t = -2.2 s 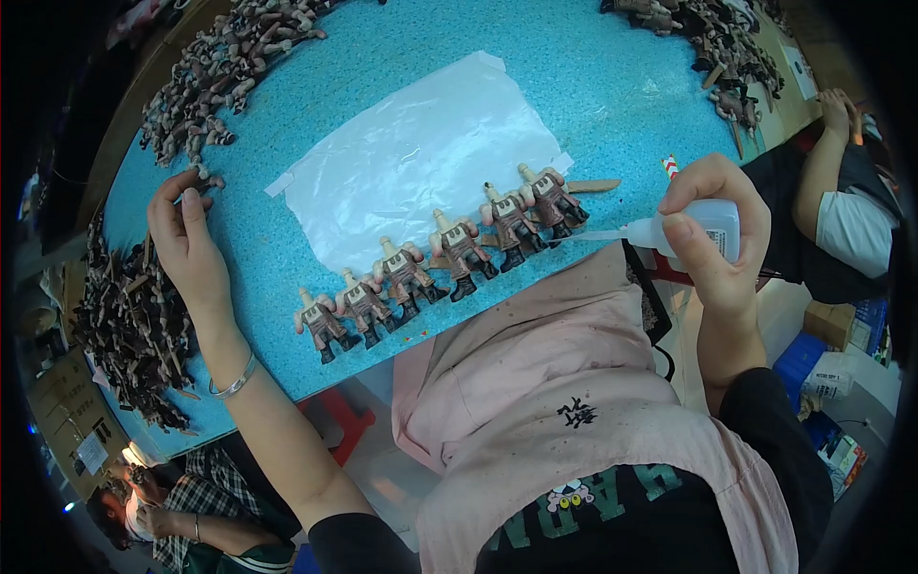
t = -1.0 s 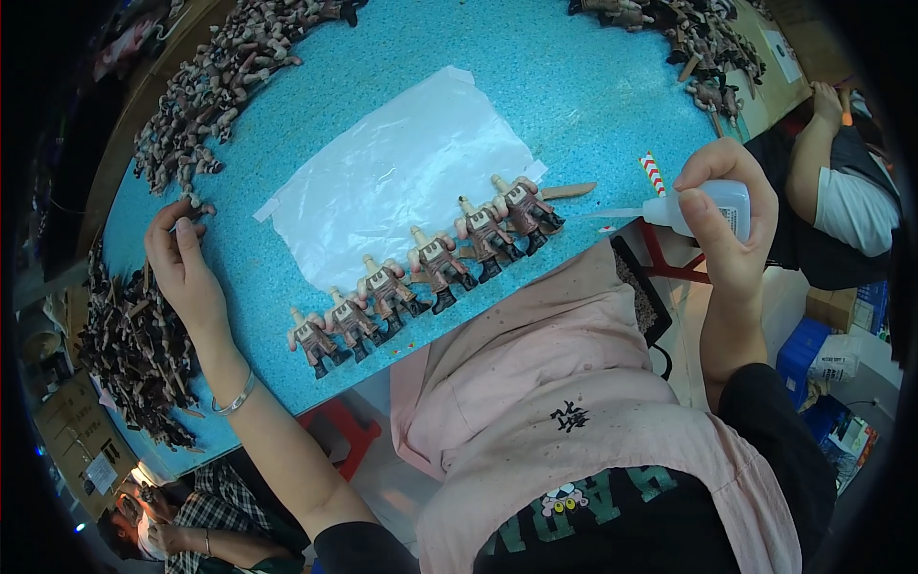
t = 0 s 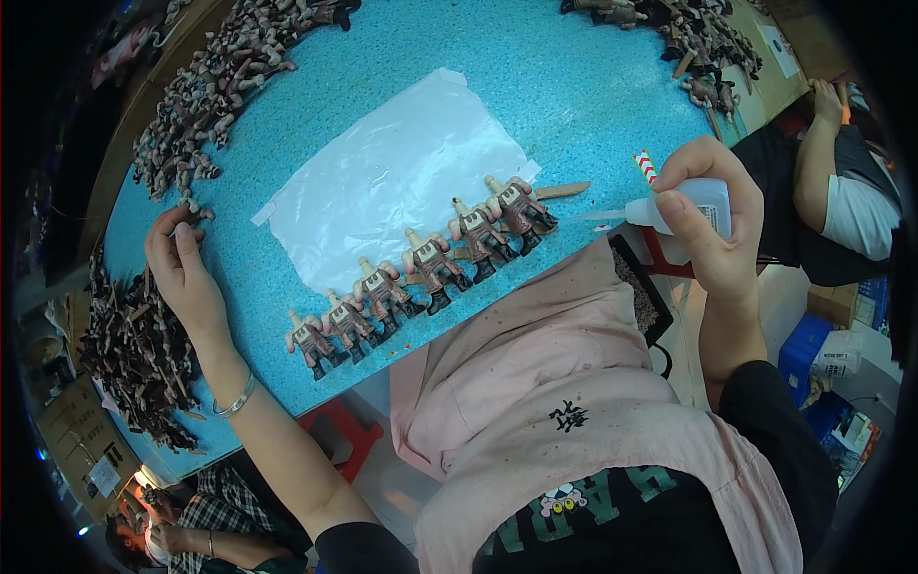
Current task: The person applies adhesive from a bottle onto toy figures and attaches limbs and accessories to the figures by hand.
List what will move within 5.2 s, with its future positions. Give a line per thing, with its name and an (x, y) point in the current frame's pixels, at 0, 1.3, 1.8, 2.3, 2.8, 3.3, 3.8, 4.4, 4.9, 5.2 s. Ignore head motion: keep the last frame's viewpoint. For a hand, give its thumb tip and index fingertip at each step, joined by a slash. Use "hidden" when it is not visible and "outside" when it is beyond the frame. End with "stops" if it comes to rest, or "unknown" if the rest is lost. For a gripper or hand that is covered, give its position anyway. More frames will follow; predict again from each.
white glue bottle: (688, 211) outside outside outside outside hidden hidden hidden hidden hidden
toy figure body with black boots: (311, 342) (311, 342) (311, 342) (311, 342) (311, 342) (311, 342) (311, 342) (295, 372) (415, 374) (418, 371)
toy chest piece with arms: hidden hidden hidden (278, 102) (283, 92) (420, 132) (516, 137) (523, 290) (438, 392) (435, 391)
right hand: (656, 201)/(663, 188) outside (280, 89)/(261, 98) (296, 74)/(287, 68) (297, 98)/(281, 84) (420, 140)/(406, 128) (518, 139)/(485, 123) (546, 276)/(497, 270) (473, 399)/(444, 380) (461, 398)/(436, 380)

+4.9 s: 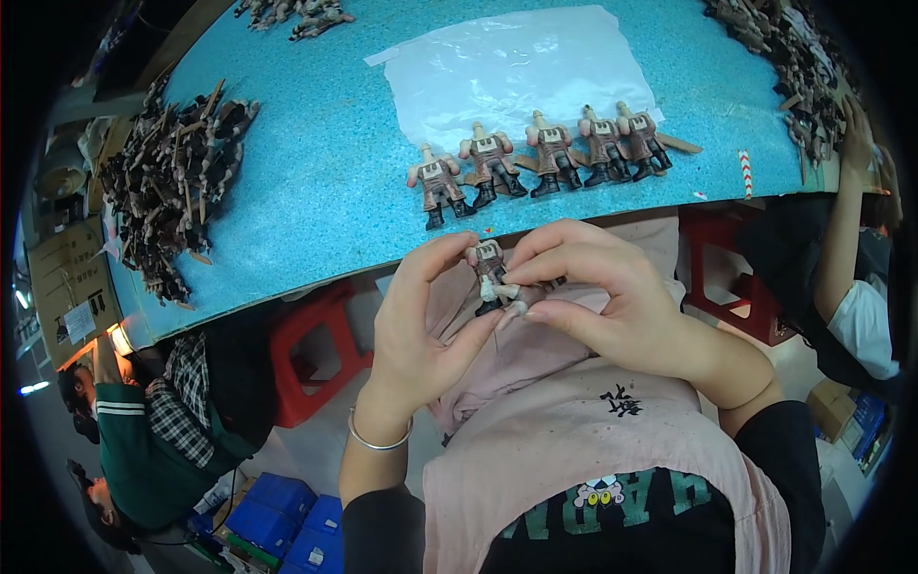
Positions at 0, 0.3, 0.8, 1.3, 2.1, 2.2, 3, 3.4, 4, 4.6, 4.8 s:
toy figure body with black boots: (489, 267) (492, 266) (495, 260) (493, 264) (533, 333) (533, 334) (538, 326) (535, 324) (453, 310) (256, 261) (231, 253)
toy chest piece with arms: (506, 294) (502, 294) (503, 287) (501, 289) (518, 327) (517, 330) (529, 341) (530, 340) (455, 326) hidden hidden
left hand: (496, 311)/(466, 237) (499, 312)/(472, 242) (505, 311)/(477, 244) (482, 287)/(479, 254) (493, 336)/(491, 307) (490, 329)/(492, 304) (542, 366)/(524, 292) (546, 376)/(541, 316) (471, 351)/(464, 305) (285, 258)/(249, 247) (250, 241)/(217, 239)
right hand: (540, 315)/(519, 283) (525, 312)/(510, 280) (523, 302)/(511, 271) (520, 299)/(509, 271) (553, 308)/(553, 321) (550, 315)/(555, 327) (546, 358)/(551, 310) (545, 350)/(534, 270) (525, 37)/(498, 16) outside outside

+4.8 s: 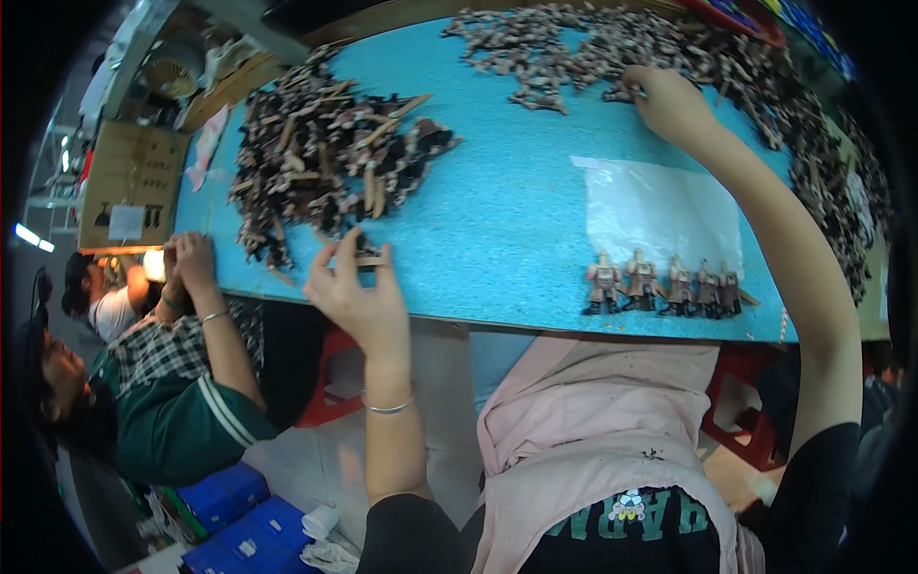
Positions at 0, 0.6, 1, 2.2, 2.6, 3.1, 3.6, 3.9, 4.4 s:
toy figure body with black boots: (604, 284) (604, 284) (580, 289) (620, 350) (617, 348) (619, 347) (619, 345) (622, 348) (627, 374)
toy chest piece with arms: (628, 93) (646, 100) (697, 148) (634, 364) (615, 367) (616, 366) (615, 364) (622, 361) (615, 368)
left hand: (384, 252)/(355, 234) (538, 303)/(537, 251) (560, 318)/(580, 269) (614, 389)/(619, 326) (616, 390)/(619, 329) unknown
right hand: (646, 93)/(632, 82) (640, 110)/(647, 94) (691, 150)/(682, 151) (645, 377)/(641, 353) (623, 384)/(618, 356) (626, 385)/(621, 356) (624, 381)/(620, 354) (627, 377)/(625, 353) (647, 386)/(634, 396)

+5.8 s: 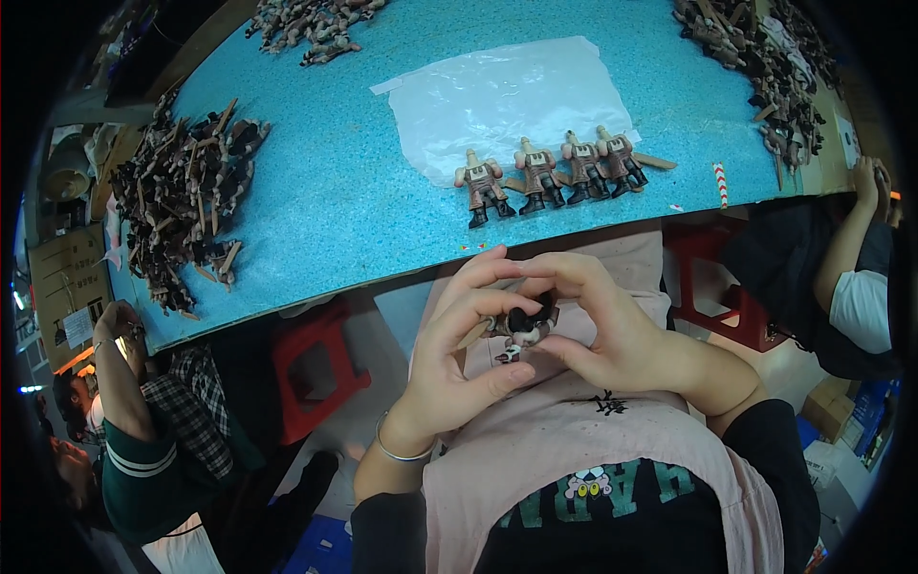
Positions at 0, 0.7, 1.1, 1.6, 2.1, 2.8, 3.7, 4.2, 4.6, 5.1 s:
toy figure body with black boots: (522, 320) (507, 307) (426, 301) (216, 302) (191, 279) stops
toy figure body with black boots: (482, 187) (482, 187) (482, 187) (482, 187) (482, 187) (482, 187) (481, 198) (488, 272) stops
toy chest piece with arms: (519, 339) (508, 327) (438, 318) (232, 300) hidden hidden hidden hidden hidden hidden
toy chest piece with arms: hidden hidden (313, 50) (327, 53) (425, 15) (552, 52) (548, 52) (527, 257) (503, 289) (505, 287)
left hand: (536, 376)/(529, 307) (529, 356)/(516, 307) (463, 347)/(445, 298) (247, 296)/(215, 289) (209, 277)/(179, 281) (492, 235)/(478, 168) (480, 242)/(472, 177) (503, 311)/(474, 239) (509, 311)/(482, 240) (488, 292)/(484, 254)
right hand: (544, 343)/(525, 265) (539, 328)/(503, 257) (432, 33)/(407, 28) (354, 45)/(328, 34) (419, 26)/(426, 12) (545, 57)/(525, 51) (533, 69)/(530, 57) (555, 258)/(522, 240) (523, 304)/(500, 276) (525, 302)/(508, 276)

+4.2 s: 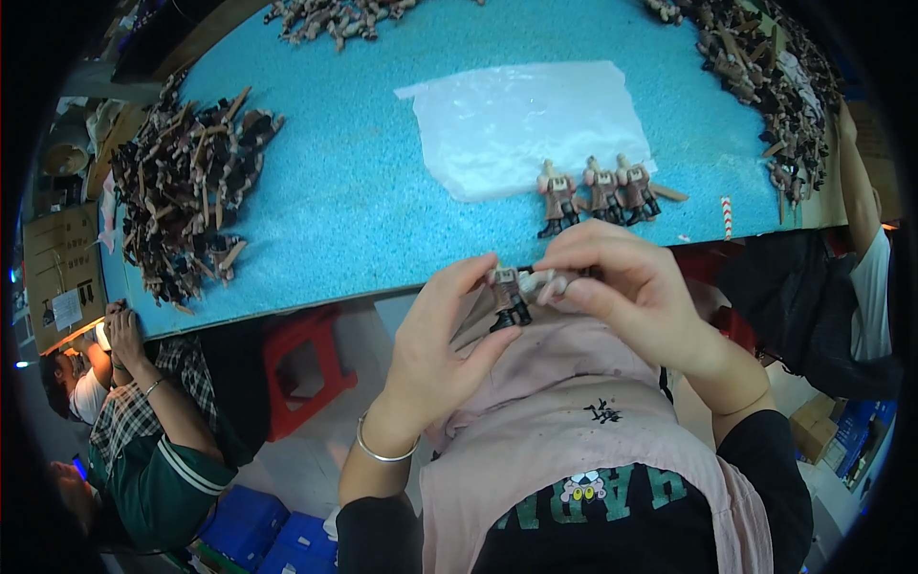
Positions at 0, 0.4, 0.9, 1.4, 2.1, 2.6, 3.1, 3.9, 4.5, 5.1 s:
toy figure body with black boots: (506, 294) (506, 294) (511, 297) (505, 305) (528, 358) (526, 346) (527, 348) (461, 322) (341, 307) (223, 303)
toy chest piece with arms: (549, 284) (517, 310) (518, 309) (496, 293) (514, 353) (514, 344) (523, 364) (464, 337) (355, 320) (236, 307)
left hand: (512, 331)/(491, 259) (518, 331)/(498, 260) (498, 311)/(498, 274) (477, 314)/(469, 283) (502, 340)/(501, 313) (533, 355)/(521, 319) (534, 398)/(533, 339) (486, 356)/(474, 315) (384, 340)/(367, 288) (250, 294)/(235, 278)
right hand: (573, 285)/(541, 265) (534, 325)/(514, 297) (535, 323)/(521, 298) (558, 308)/(567, 237) (551, 341)/(560, 368) (528, 371)/(546, 353) (543, 367)/(536, 296) (513, 20)/(503, 9) (500, 35)/(518, 27) (523, 27)/(502, 19)

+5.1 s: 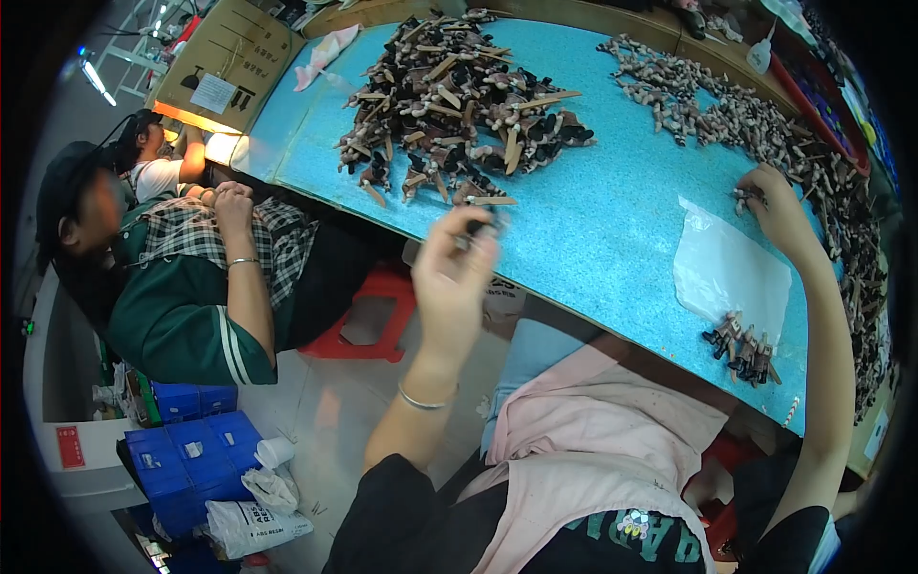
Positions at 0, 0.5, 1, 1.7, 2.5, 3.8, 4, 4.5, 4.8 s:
toy figure body with black boots: (726, 334) (726, 334) (726, 334) (674, 344) (672, 362) (673, 403) (667, 413) (681, 392) (679, 396)
toy chest piece with arms: (747, 197) (775, 223) (749, 270) (754, 332) (665, 376) (659, 394) (654, 407) (664, 402) (662, 407)
left hand: (492, 242)/(486, 218) (407, 156)/(390, 141) (674, 363)/(715, 325) (644, 368)/(676, 313) (647, 394)/(677, 340) (647, 386)/(648, 371) (655, 405)/(660, 393) (665, 411)/(671, 351) (658, 437)/(677, 393)
right hand: (753, 203)/(745, 188) (769, 229)/(769, 208) (743, 274)/(744, 262) (768, 331)/(745, 320) (667, 390)/(673, 369) (687, 405)/(671, 427) (673, 417)/(665, 435) (654, 420)/(678, 391) (661, 419)/(696, 367)

